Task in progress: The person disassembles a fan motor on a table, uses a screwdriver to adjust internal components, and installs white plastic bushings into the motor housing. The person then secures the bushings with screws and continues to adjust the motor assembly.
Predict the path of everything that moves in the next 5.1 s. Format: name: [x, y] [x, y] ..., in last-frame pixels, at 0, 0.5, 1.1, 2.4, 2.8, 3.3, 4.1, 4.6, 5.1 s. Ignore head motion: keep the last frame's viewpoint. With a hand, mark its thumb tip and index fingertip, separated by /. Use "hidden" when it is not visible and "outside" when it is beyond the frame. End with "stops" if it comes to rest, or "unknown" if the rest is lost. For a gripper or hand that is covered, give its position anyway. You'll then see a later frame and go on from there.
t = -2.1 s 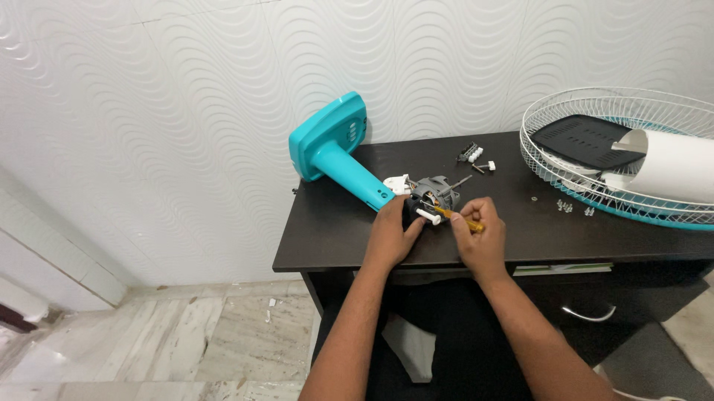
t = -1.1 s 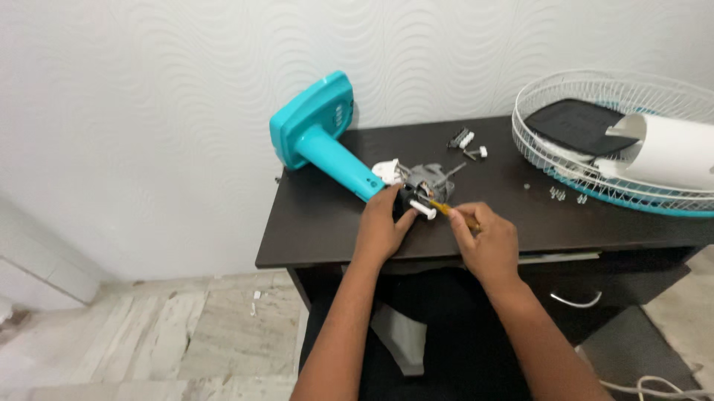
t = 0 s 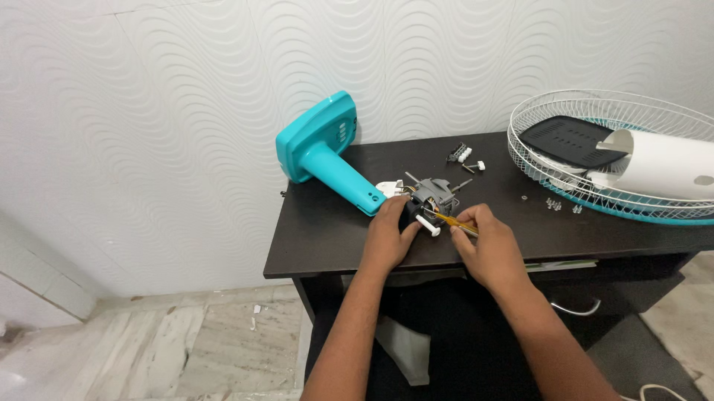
yellow-handled screwdriver: [452, 222] [455, 228] [455, 236] stops
right hand: [455, 231]/[466, 224] [453, 230]/[465, 224] [453, 240]/[459, 234] [448, 243]/[455, 238] [451, 247]/[459, 238] [451, 246]/[465, 229] [452, 233]/[455, 223] [454, 235]/[457, 237] [449, 238]/[457, 239]

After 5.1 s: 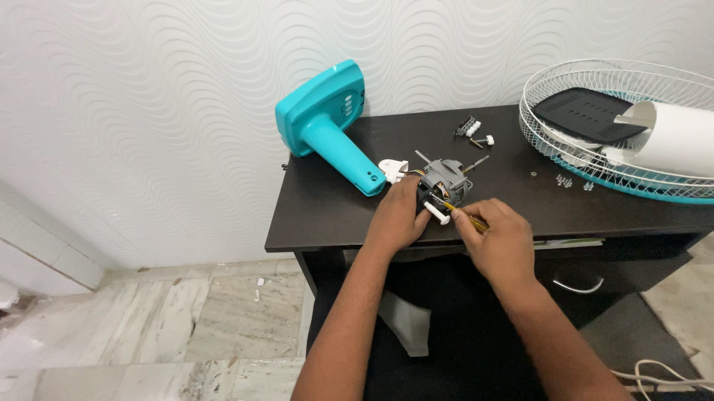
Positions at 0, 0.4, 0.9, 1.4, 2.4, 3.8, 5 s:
right hand: [456, 214]/[464, 215] [456, 215]/[471, 212] [458, 209]/[459, 218] [451, 219]/[454, 210] [465, 215]/[451, 223] [459, 215]/[463, 208] [453, 218]/[466, 212]

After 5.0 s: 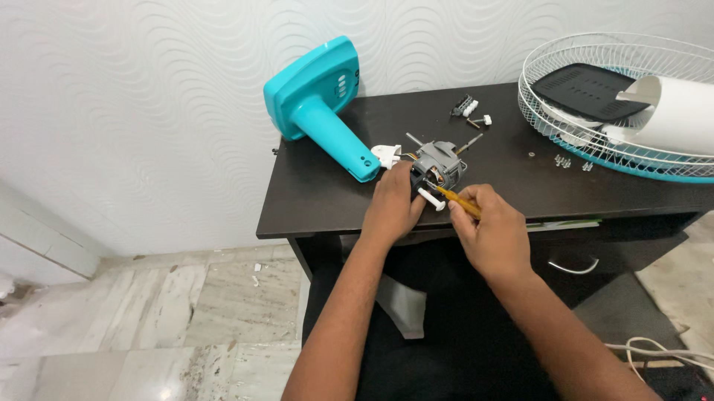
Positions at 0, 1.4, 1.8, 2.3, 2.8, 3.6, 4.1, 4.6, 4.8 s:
yellow-handled screwdriver: [455, 198] [487, 122] [466, 134] [471, 136] [483, 133] [507, 141] [507, 145] [494, 167] [494, 167]
left hand: [425, 195]/[411, 163] [410, 187]/[407, 155] [413, 188]/[420, 174] [381, 173]/[385, 155] [421, 277]/[432, 280] [433, 167]/[421, 151] [405, 188]/[402, 158] [400, 191]/[398, 158] [399, 188]/[388, 157]
right hand: [451, 203]/[464, 197] [484, 144]/[475, 134] [465, 156]/[461, 148] [467, 155]/[466, 149] [474, 152]/[478, 144] [509, 143]/[502, 164] [511, 143]/[504, 165] [562, 182]/[568, 187] [564, 183]/[571, 180]

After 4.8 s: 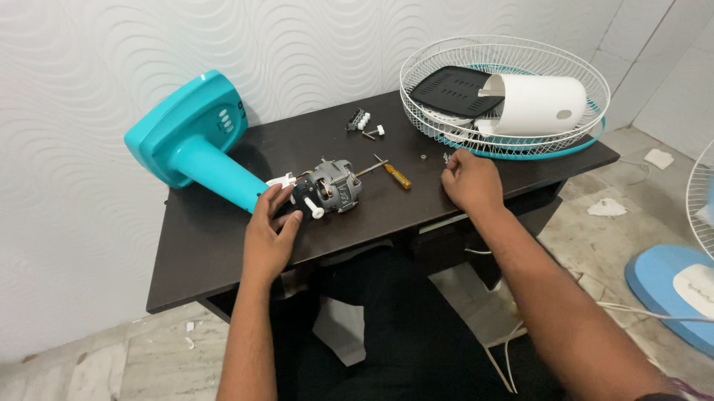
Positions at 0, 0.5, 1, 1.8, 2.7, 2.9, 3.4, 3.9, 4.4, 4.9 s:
small silver screw: hidden hidden hidden hidden [373, 217] [330, 230] [320, 233] [308, 214] [310, 222] [312, 215]
left hand: [298, 216]/[280, 188] [299, 213]/[287, 190] [302, 213]/[288, 192] [302, 213]/[289, 193] [305, 216]/[288, 196] [300, 215]/[284, 196] [294, 210]/[287, 196] [286, 205]/[283, 195] [287, 205]/[284, 192] [296, 207]/[287, 198]
right hand: [447, 174]/[452, 171] [447, 165]/[447, 151] [447, 164]/[448, 153] [445, 165]/[442, 158] [377, 220]/[375, 212] [334, 232]/[331, 224] [325, 237]/[321, 230] [314, 221]/[311, 209] [311, 224]/[315, 218] [313, 222]/[314, 215]

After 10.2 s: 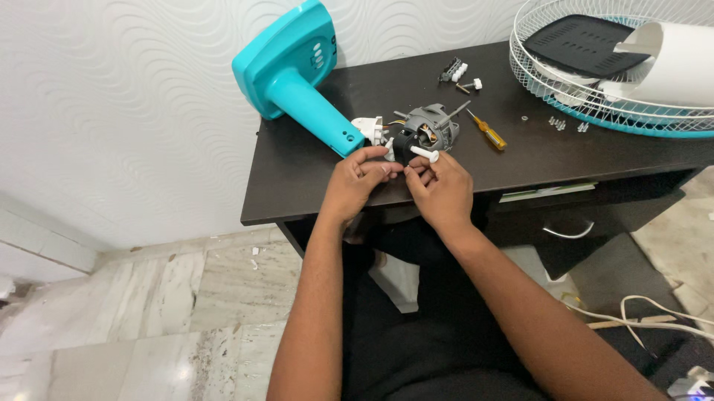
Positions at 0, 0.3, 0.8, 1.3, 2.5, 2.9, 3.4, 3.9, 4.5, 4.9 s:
yellow-handled screwdriver: [486, 129] [486, 129] [486, 129] [486, 129] [468, 185] [454, 180] [453, 182] [450, 182] stops
left hand: [387, 167]/[389, 151] [389, 169]/[390, 152] [391, 169]/[392, 153] [390, 172]/[393, 152] [400, 158]/[387, 130] [404, 156]/[389, 134] [418, 152]/[400, 148] [413, 155]/[396, 149] [414, 157]/[397, 149] [411, 161]/[400, 154]
right hand: [407, 171]/[415, 166] [409, 162]/[417, 164] [409, 165]/[418, 164] [410, 169]/[416, 166] [473, 183]/[472, 180] [457, 186]/[460, 172] [456, 183]/[460, 177] [455, 182]/[457, 179] [451, 185]/[459, 170] [453, 178]/[457, 183]

